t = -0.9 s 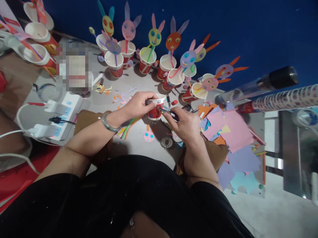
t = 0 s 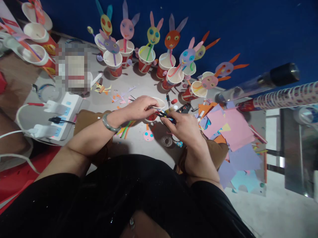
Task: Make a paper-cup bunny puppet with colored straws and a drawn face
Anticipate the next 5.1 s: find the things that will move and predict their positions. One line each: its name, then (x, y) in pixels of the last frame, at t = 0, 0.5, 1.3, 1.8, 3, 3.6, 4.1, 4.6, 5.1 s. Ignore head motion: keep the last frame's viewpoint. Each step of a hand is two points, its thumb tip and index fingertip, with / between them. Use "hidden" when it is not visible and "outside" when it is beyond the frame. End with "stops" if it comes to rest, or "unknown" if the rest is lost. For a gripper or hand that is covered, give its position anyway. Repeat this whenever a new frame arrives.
red paper cup: (155, 111) (156, 112) (158, 113) (161, 106) (165, 97) (167, 97) (166, 98) (165, 98) (162, 102)
small dark purple snips: (166, 116) (168, 115) (171, 114) (175, 110) (171, 107) stops
left hand: (159, 110)/(157, 112) (162, 111)/(160, 111) (164, 109)/(160, 108) (164, 103)/(157, 102) (164, 100)/(153, 102) (165, 102)/(154, 103) (164, 102)/(154, 103) (163, 103)/(155, 104) (166, 101)/(156, 103)
right hand: (162, 117)/(166, 118) (164, 116)/(169, 120) (166, 114)/(171, 120) (167, 110)/(173, 113) (166, 109)/(170, 108) (166, 109)/(169, 107) (166, 109)/(168, 107) (167, 109)/(169, 110) (168, 109)/(171, 108)

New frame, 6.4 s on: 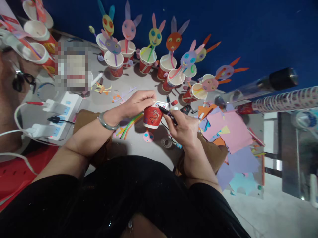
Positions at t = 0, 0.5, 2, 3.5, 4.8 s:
red paper cup: (153, 115) (153, 116) (150, 122) (149, 123) (163, 116)
small dark purple snips: (168, 114) (168, 114) (166, 118) (165, 119) (176, 115)
left hand: (156, 100)/(150, 105) (156, 101)/(150, 107) (157, 108)/(148, 111) (157, 110)/(149, 112) (165, 109)/(160, 113)
right hand: (164, 115)/(168, 117) (165, 115)/(169, 115) (165, 119)/(170, 121) (164, 120)/(170, 123) (169, 113)/(171, 110)

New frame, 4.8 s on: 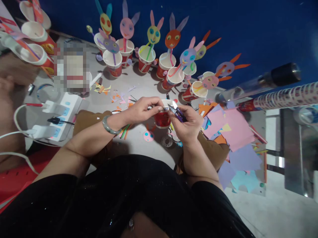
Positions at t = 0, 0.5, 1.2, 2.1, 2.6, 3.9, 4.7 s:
red paper cup: (163, 115) (163, 115) (163, 117) (158, 112) (157, 114) (158, 113) (155, 111)
small dark purple snips: (176, 113) (170, 115) (169, 121) (171, 111) (169, 112) (178, 108) (167, 111)
left hand: (165, 107)/(160, 112) (167, 110)/(161, 113) (168, 108)/(160, 114) (162, 99)/(155, 105) (161, 102)/(155, 107) (162, 100)/(156, 107) (157, 102)/(153, 106)
right hand: (169, 111)/(171, 109) (168, 115)/(166, 112) (166, 117)/(163, 114) (165, 114)/(174, 117) (163, 114)/(171, 116) (180, 109)/(179, 115) (163, 113)/(170, 117)

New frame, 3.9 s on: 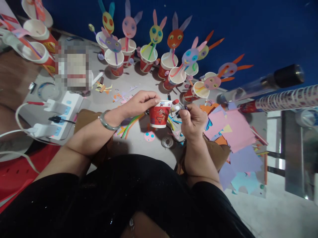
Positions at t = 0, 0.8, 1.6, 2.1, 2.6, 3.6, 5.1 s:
red paper cup: (160, 113) (156, 111) (153, 115) (154, 116) (157, 114) (159, 110) (159, 110)
small dark purple snips: (180, 108) (168, 111) (166, 117) (167, 117) (169, 114) (181, 110) (170, 108)
left hand: (164, 100)/(158, 107) (158, 102)/(155, 106) (161, 110)/(154, 115) (164, 109)/(156, 113) (164, 105)/(156, 110) (163, 95)/(157, 103) (162, 97)/(155, 103)
right hand: (182, 109)/(180, 115) (164, 113)/(171, 118) (162, 118)/(170, 121) (165, 118)/(172, 124) (166, 116)/(172, 124) (183, 111)/(179, 119) (166, 110)/(171, 116)

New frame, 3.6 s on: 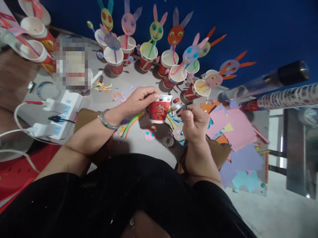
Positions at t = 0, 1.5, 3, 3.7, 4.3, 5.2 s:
red paper cup: (160, 109) (159, 109) (154, 90) (148, 91) (145, 103) (141, 98)
small dark purple snips: (182, 109) (171, 107) (207, 94) (204, 116) (199, 118) hidden
left hand: (164, 94)/(157, 102) (162, 96)/(155, 102) (156, 74)/(144, 84) (140, 88)/(131, 92) (143, 98)/(139, 100) (138, 101)/(139, 100)
right hand: (184, 110)/(180, 118) (167, 109)/(172, 115) (207, 100)/(199, 96) (204, 120)/(202, 119) (198, 119)/(198, 117) (150, 128)/(147, 123)

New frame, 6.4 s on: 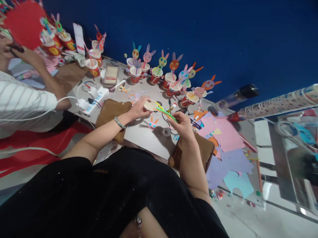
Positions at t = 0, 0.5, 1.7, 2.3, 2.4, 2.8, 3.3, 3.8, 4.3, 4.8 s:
red paper cup: (151, 107) (151, 108) (152, 109) (159, 117) (159, 119) (161, 122) stops
bunch of green and yellow straws: (166, 113) (164, 109) (179, 107) (177, 108) (176, 107) (178, 101) (175, 101) (177, 101) (179, 104) (180, 104)
left hand: (152, 112)/(151, 103) (151, 115)/(151, 99) (153, 117)/(153, 102) (156, 126)/(160, 111) (156, 128)/(161, 114) (158, 129)/(164, 118) (156, 132)/(163, 121) stops
right hand: (166, 119)/(170, 118) (167, 114)/(166, 112) (180, 109)/(184, 108) (177, 108)/(179, 107) (175, 108)/(176, 107) (171, 106)/(174, 107) (162, 115)/(165, 114) (164, 112)/(165, 111) (166, 115)/(166, 113) (167, 115)/(165, 112)

